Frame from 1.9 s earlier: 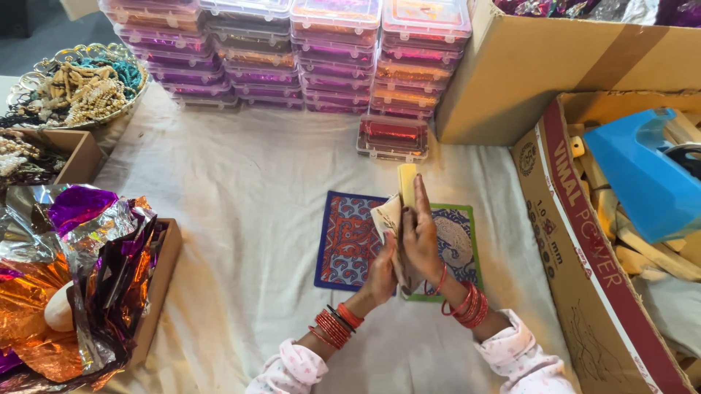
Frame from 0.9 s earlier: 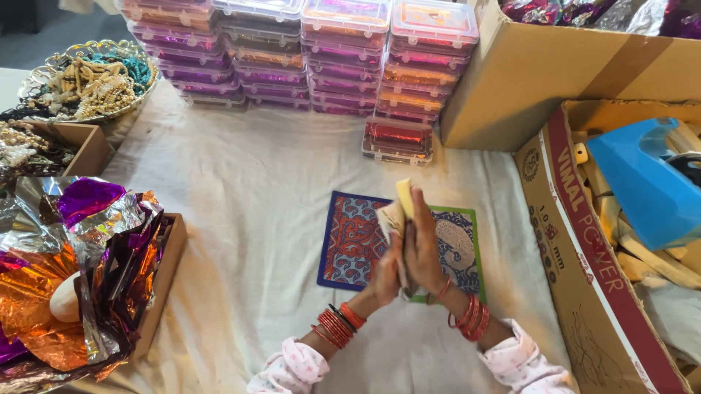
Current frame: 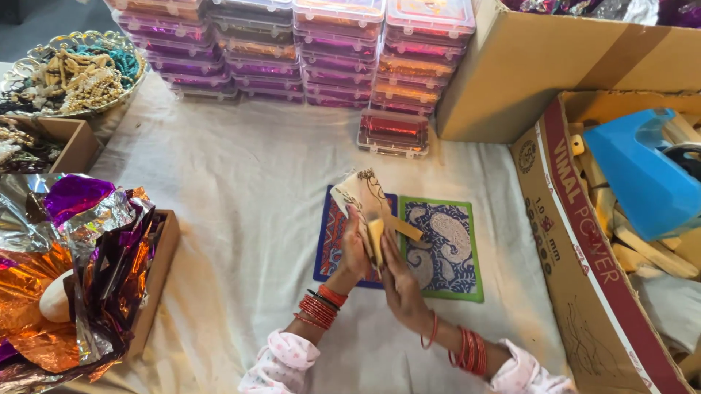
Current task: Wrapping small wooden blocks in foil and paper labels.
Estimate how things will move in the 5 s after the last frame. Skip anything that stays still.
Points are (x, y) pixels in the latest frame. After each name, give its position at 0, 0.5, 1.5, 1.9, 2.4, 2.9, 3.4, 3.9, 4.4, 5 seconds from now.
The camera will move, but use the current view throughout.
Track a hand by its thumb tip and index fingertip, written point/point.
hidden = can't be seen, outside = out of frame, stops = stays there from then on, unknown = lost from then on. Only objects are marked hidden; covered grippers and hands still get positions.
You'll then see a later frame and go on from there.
cream printed cloth: (366, 206) (372, 204) (402, 198) (402, 231) (415, 236) (402, 233) (386, 201) (393, 197) (403, 204) (396, 202)
small yellow wooden block: (377, 240) (383, 238) (410, 227) (434, 223) (454, 223) (440, 228) (408, 232) (406, 220) (400, 237) (404, 229)
left hand: (350, 209)/(380, 202) (355, 211)/(388, 206) (387, 209)/(413, 205) (399, 237)/(421, 233) (408, 245)/(429, 236) (399, 246)/(418, 237) (375, 219)/(401, 208) (381, 209)/(409, 206) (377, 204)/(409, 208) (382, 213)/(410, 210)
right hand: (386, 262)/(389, 230) (389, 257)/(390, 228) (414, 248)/(429, 215) (423, 245)/(441, 216) (436, 247)/(463, 218) (431, 253)/(453, 220) (410, 258)/(427, 223) (405, 248)/(421, 212) (403, 262)/(417, 226) (404, 255)/(422, 219)

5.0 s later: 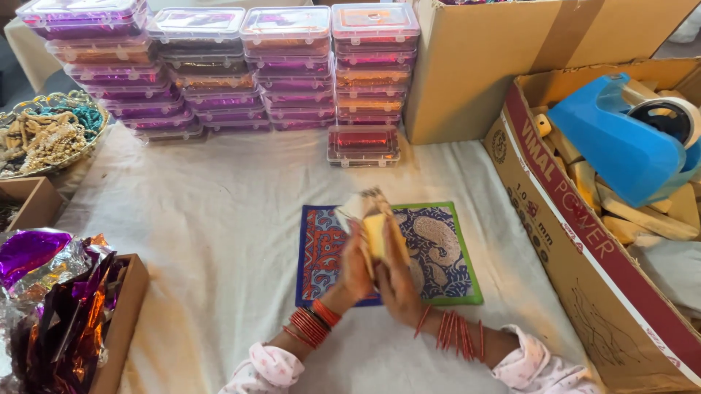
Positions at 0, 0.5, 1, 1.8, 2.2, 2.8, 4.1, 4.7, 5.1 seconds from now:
cream printed cloth: (368, 213) (367, 214) (362, 212) (387, 238) (372, 219) (364, 209) (388, 245) (396, 252) (356, 215)
small yellow wooden block: (375, 236) (364, 241) (362, 248) (409, 210) (361, 247) (372, 232) (410, 206) (420, 198) (363, 243)
left hand: (355, 225)/(384, 219) (345, 220)/(376, 215) (343, 219)/(372, 214) (376, 239)/(402, 235) (342, 230)/(369, 232) (347, 224)/(378, 222) (375, 241)/(403, 235) (376, 236)/(405, 228) (338, 220)/(372, 217)
right hand: (380, 263)/(389, 224) (372, 271)/(378, 233) (375, 271)/(381, 233) (402, 241)/(413, 206) (372, 275)/(373, 236) (376, 266)/(382, 227) (404, 236)/(415, 203) (418, 221)/(435, 186) (369, 275)/(366, 240)

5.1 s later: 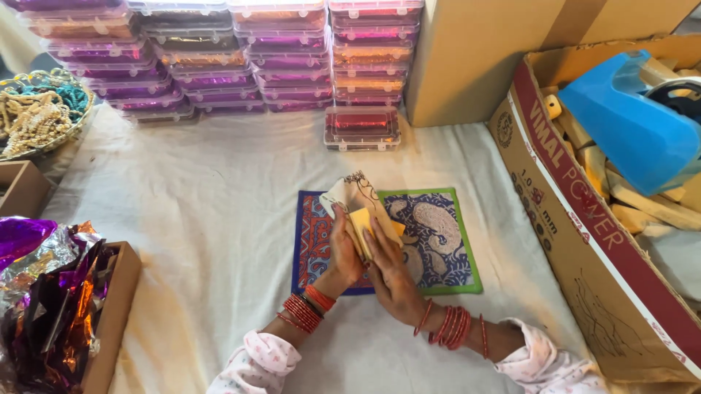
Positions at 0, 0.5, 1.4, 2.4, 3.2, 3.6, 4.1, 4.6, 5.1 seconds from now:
cream printed cloth: (357, 201) (360, 199) (395, 230) (395, 226) (370, 212) (394, 229) (390, 229) (363, 211) (342, 201)
small yellow wooden block: (364, 231) (372, 223) (414, 191) (415, 196) (385, 219) (413, 190) (412, 191) (382, 210) (477, 188)
left hand: (338, 207)/(373, 203) (352, 214)/(381, 207) (384, 234)/(401, 220) (380, 233)/(399, 220) (367, 223)/(387, 210) (386, 235)/(404, 221) (380, 233)/(402, 220) (357, 216)/(384, 211) (313, 189)/(341, 174)
right hand: (370, 263)/(366, 227) (376, 261)/(378, 223) (411, 229)/(416, 193) (409, 233)/(421, 195) (390, 246)/(399, 208) (410, 220)/(424, 185) (411, 224)/(422, 189) (388, 242)/(395, 208) (439, 199)/(443, 169)

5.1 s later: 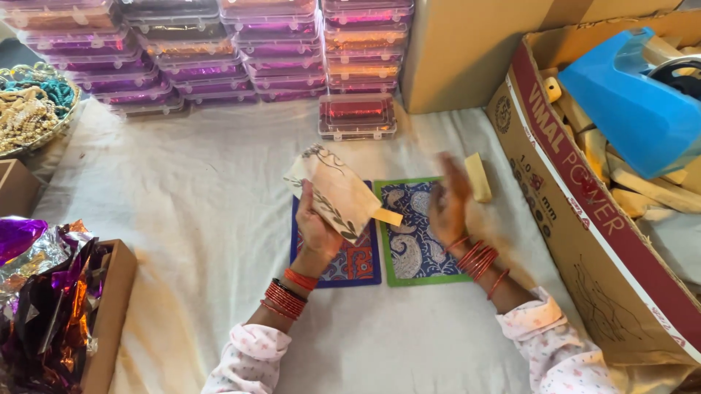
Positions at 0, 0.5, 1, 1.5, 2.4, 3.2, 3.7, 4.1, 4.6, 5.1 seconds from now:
cream printed cloth: (336, 195) (362, 213) (379, 222) (374, 218) (355, 197) (385, 222) (366, 209) (351, 194) (353, 199) (363, 203)
small yellow wooden block: (386, 216) (404, 173) (402, 188) (395, 199) (365, 231) (400, 191) (386, 204) (365, 231) (375, 217) (383, 203)
left hand: (305, 183)/(334, 167) (339, 201)/(367, 191) (368, 222)/(389, 210) (366, 219)/(393, 208) (340, 204)/(373, 202) (378, 226)/(395, 212) (364, 219)/(389, 210) (341, 206)/(371, 198) (350, 206)/(380, 200) (358, 211)/(384, 201)
right hand: (435, 190)/(438, 159) (410, 199)/(421, 169) (397, 221)/(403, 188) (393, 230)/(398, 195) (376, 255)/(382, 216) (399, 225)/(407, 187) (389, 238)/(392, 199) (375, 257)/(376, 216) (382, 246)/(386, 209) (390, 239)/(390, 203)

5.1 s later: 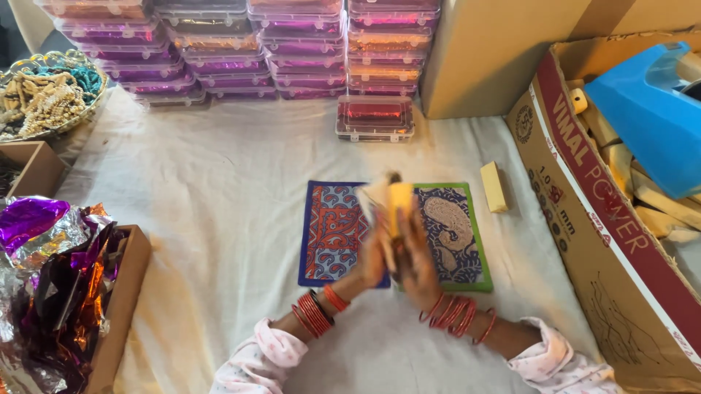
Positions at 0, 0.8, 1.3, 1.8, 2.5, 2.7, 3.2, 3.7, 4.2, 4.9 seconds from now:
cream printed cloth: (378, 206) (368, 202) (365, 192) (365, 191) (365, 189) (396, 227) (389, 221) (364, 208) (356, 198) (391, 222)
small yellow wooden block: (400, 207) (389, 213) (377, 227) (373, 233) (378, 223) (420, 193) (411, 193) (384, 212) (371, 232) (411, 199)
left hand: (373, 213)/(399, 205) (363, 207)/(394, 208) (351, 198)/(383, 199) (343, 193)/(377, 194) (354, 204)/(385, 206) (385, 221)/(408, 215) (379, 218)/(401, 213) (359, 207)/(390, 202) (341, 201)/(375, 196) (383, 223)/(409, 216)
right hand: (405, 243)/(408, 207) (388, 248)/(392, 213) (380, 259)/(383, 222) (380, 261)/(383, 225) (382, 258)/(384, 223) (412, 224)/(423, 193) (400, 231)/(409, 198) (384, 248)/(384, 215) (374, 266)/(371, 231) (408, 228)/(413, 194)

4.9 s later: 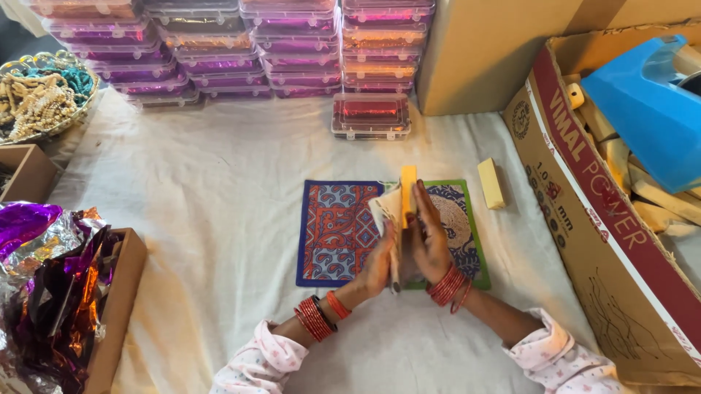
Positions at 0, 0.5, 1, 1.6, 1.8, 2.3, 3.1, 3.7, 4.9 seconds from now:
cream printed cloth: (390, 219) (383, 217) (375, 211) (388, 217) (374, 208) (383, 217) (366, 199) stops
small yellow wooden block: (409, 195) (405, 199) (396, 201) (411, 195) (394, 206) (408, 193) (363, 240) (366, 236) (377, 218)
left hand: (382, 220)/(407, 212) (375, 214)/(400, 210) (370, 212)/(397, 207) (381, 218)/(401, 208) (370, 211)/(395, 211) (374, 210)/(401, 204) (338, 191)/(373, 194) (339, 192)/(371, 196) (350, 200)/(386, 199)
right hand: (406, 225)/(410, 190) (401, 232)/(402, 198) (394, 237)/(392, 203) (398, 232)/(402, 199) (395, 238)/(399, 203) (400, 225)/(408, 191) (370, 270)/(364, 233) (372, 267)/(363, 232) (384, 247)/(381, 216)

